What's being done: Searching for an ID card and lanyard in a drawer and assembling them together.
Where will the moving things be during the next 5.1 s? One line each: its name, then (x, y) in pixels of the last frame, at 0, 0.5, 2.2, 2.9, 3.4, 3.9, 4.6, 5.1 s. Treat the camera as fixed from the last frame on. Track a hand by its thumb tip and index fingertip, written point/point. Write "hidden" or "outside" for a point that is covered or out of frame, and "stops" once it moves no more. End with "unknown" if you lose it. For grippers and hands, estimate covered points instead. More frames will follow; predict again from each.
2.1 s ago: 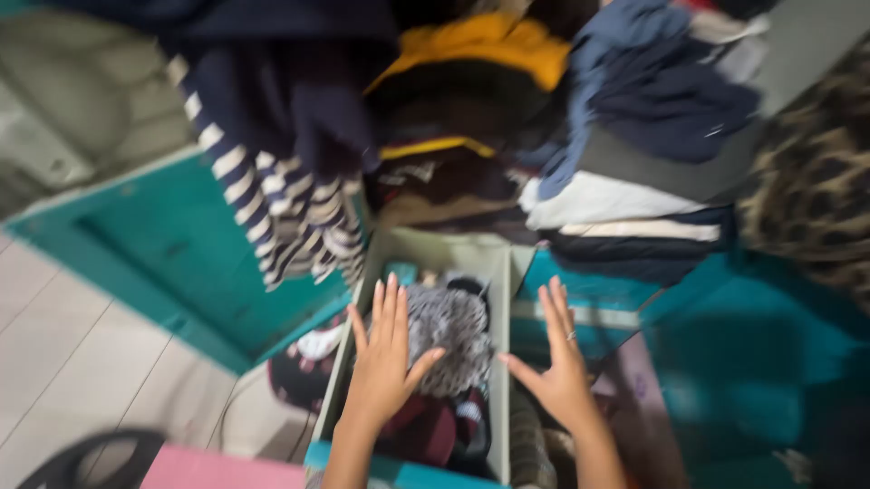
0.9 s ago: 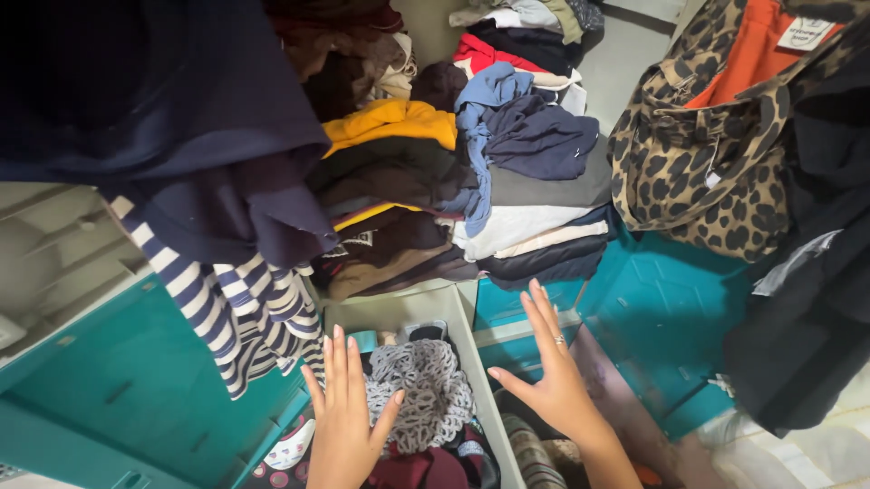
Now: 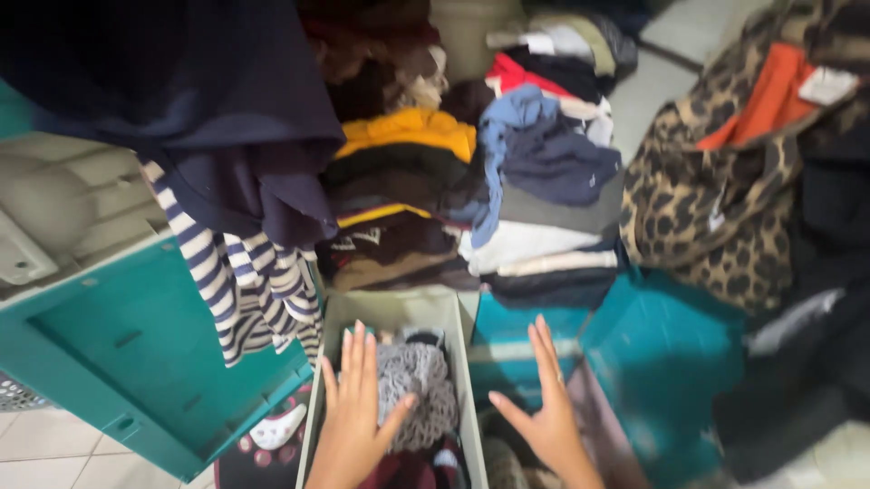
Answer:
black and blue lanyard with metal clip: (447, 465) (447, 465) (447, 465) (447, 465) (447, 465) (447, 465) (447, 429) (447, 373)
small dark clip: hidden hidden (430, 386) (430, 386) (402, 365) (431, 354) hidden hidden
left hand: (411, 397)/(365, 338) (414, 394)/(365, 337) (314, 440)/(314, 427) (421, 379)/(401, 324) (407, 380)/(410, 358) (430, 365)/(432, 357) (437, 429)/(454, 391) (453, 320)/(455, 318)

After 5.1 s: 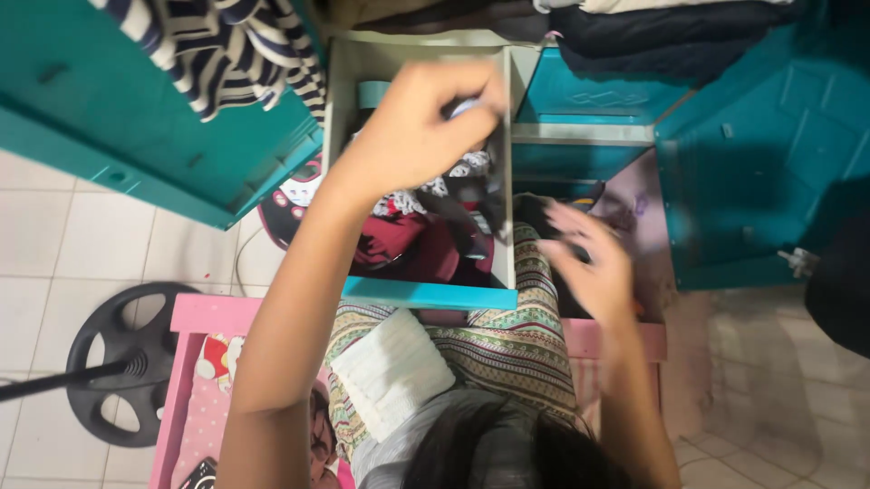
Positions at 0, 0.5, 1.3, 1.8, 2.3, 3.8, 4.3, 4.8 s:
black and blue lanyard with metal clip: (469, 197) (512, 138) (576, 183) (549, 197) (559, 173) (533, 216) (506, 237) (490, 218)
clear plastic ID holder: hidden hidden hidden hidden hidden (481, 206) (473, 234) (482, 225)
green and white ID card: hidden hidden hidden hidden hidden (427, 240) (422, 281) (401, 276)
gray crocheted cloth: (435, 177) (435, 177) (473, 162) (420, 150) (423, 135) (393, 132) stops
maroon cap: (404, 244) (404, 244) (391, 156) (404, 198) (372, 167) (382, 205) stops
red crocheted piece: hidden (449, 223) (445, 128) (463, 192) (453, 156) stops
right hand: (547, 248)/(558, 216) (513, 182)/(494, 188) (659, 194)/(729, 163) (572, 217)/(590, 177) (584, 222)/(581, 200) (488, 209)/(493, 185) (476, 250)/(470, 221) (474, 246)/(497, 232)

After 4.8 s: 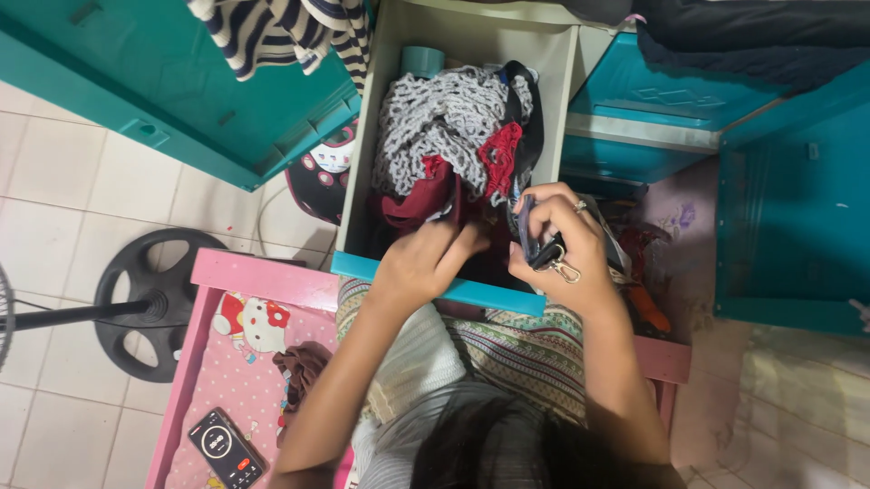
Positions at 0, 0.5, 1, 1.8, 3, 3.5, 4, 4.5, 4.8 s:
black and blue lanyard with metal clip: (527, 217) (525, 210) (516, 249) (452, 296) (500, 244) (528, 248) (523, 267) (533, 267) (545, 251)
clear plastic ID holder: (525, 228) (526, 229) (488, 260) (406, 312) (515, 272) (518, 252) (511, 258) (522, 224) (529, 216)
green and white ID card: (434, 273) (416, 264) (370, 277) (271, 346) stops
left hand: (475, 247)/(469, 234) (453, 302)/(433, 299) (387, 307)/(392, 294) (371, 317)/(369, 302) (491, 289)/(501, 267) (500, 261)/(497, 250) (501, 259)/(504, 248) (493, 232)/(496, 219) (495, 225)/(492, 206)
right hand: (513, 249)/(541, 238) (511, 251)/(534, 235) (472, 286)/(492, 263) (392, 329)/(389, 281) (484, 283)/(507, 233) (495, 268)/(515, 213) (499, 263)/(508, 215) (520, 247)/(531, 187) (523, 224)/(547, 176)

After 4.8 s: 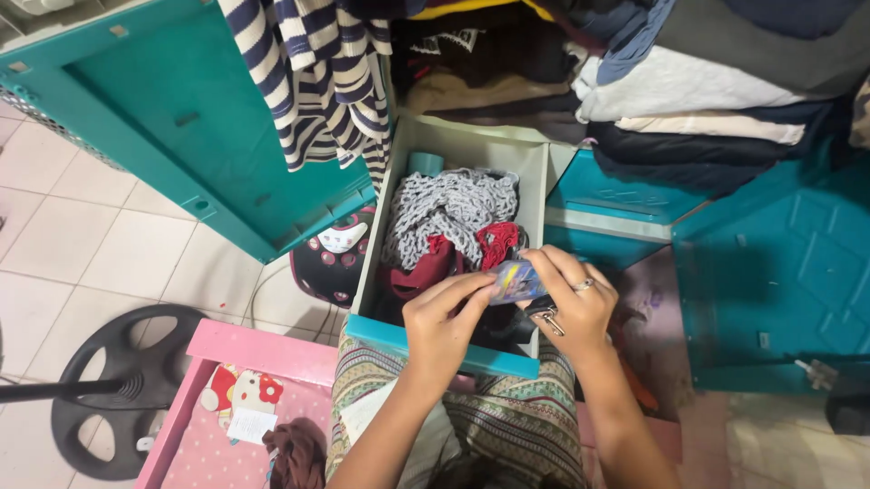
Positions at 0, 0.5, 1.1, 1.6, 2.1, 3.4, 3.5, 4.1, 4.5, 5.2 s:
clear plastic ID holder: (517, 281) (519, 280) (515, 280) (542, 291) (532, 282) (510, 267) (508, 266) (508, 274) (509, 283) (506, 285)
left hand: (489, 288)/(486, 272) (494, 290)/(492, 279) (500, 292)/(495, 284) (528, 329)/(534, 308) (512, 301)/(508, 284) (473, 284)/(471, 264) (468, 283)/(468, 264) (467, 290)/(470, 274) (468, 298)/(468, 285) (485, 303)/(484, 290)
right hand: (511, 289)/(531, 250) (512, 283)/(531, 249) (503, 287)/(523, 251) (507, 275)/(549, 266) (506, 270)/(545, 259) (494, 275)/(529, 231) (494, 278)/(528, 232) (499, 289)/(518, 237) (498, 290)/(517, 246) (499, 288)/(514, 249)

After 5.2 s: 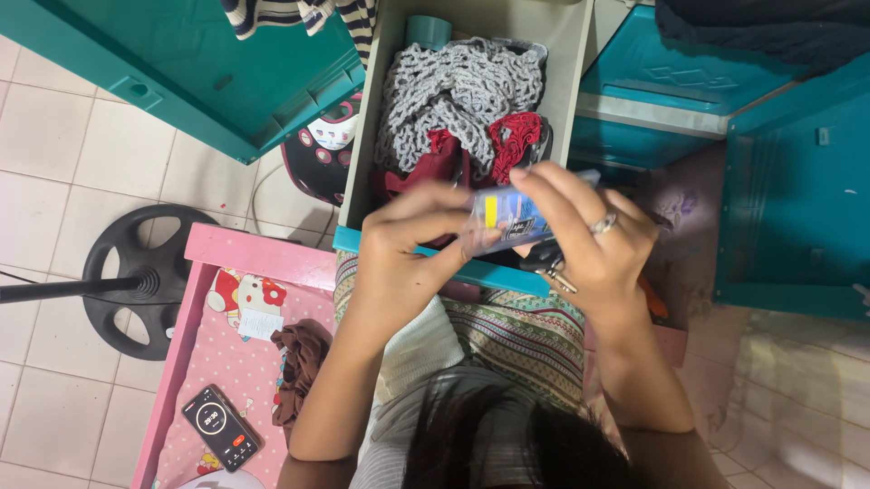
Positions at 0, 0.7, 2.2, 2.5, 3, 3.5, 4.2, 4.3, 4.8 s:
black and blue lanyard with metal clip: (546, 258) (547, 243) (493, 281) (491, 283) (503, 290) (519, 298) (525, 299) (530, 302) (537, 305)
clear plastic ID holder: (513, 217) (551, 192) (479, 240) (488, 240) (500, 248) (495, 233) (497, 254) (501, 263) (508, 288)
colorful paper insert: (510, 217) (418, 226) (277, 342) stops
left hand: (486, 238)/(485, 222) (376, 229)/(347, 228) (441, 242)/(428, 217) (449, 231)/(445, 207) (427, 232)/(451, 217) (435, 216)/(451, 200) (436, 257)/(457, 238) (439, 269)/(459, 248) (445, 303)/(457, 286)
right hand: (504, 221)/(525, 170) (520, 218)/(550, 150) (517, 237)/(462, 239) (514, 249)/(461, 231) (538, 242)/(467, 239) (525, 194)/(455, 234) (506, 226)/(463, 272) (511, 237)/(467, 277) (520, 283)/(482, 307)

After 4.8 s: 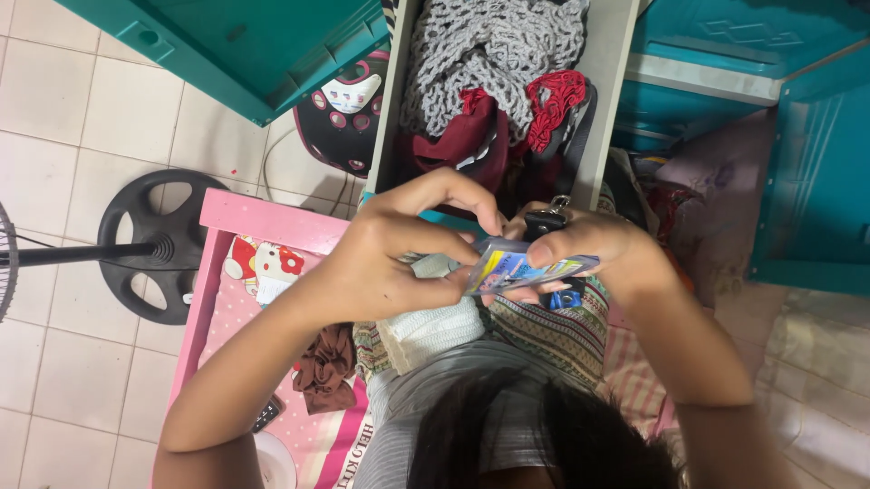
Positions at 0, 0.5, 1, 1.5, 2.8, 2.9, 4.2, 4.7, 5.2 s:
black and blue lanyard with metal clip: (561, 285) (615, 230) (549, 247) (556, 233) (498, 239) (494, 235) (608, 230) (628, 233) (643, 255)
clear plastic ID holder: (530, 268) (512, 233) (543, 183) (534, 175) (598, 205) (604, 208) (541, 204) (560, 215) (541, 234)
left hand: (462, 284)/(476, 266) (441, 256)/(445, 247) (528, 255)/(524, 228) (516, 257)/(533, 217) (514, 268)/(530, 252) (519, 265)/(534, 246) (493, 227)/(478, 228) (502, 249)/(495, 246) (479, 251)/(477, 236)
right hand: (543, 262)/(501, 286) (567, 246)/(553, 225) (582, 177)/(526, 132) (564, 159)/(510, 145) (623, 231)/(637, 115) (623, 237)/(634, 126) (601, 196)/(585, 204) (620, 206)/(611, 202) (604, 255)/(620, 197)

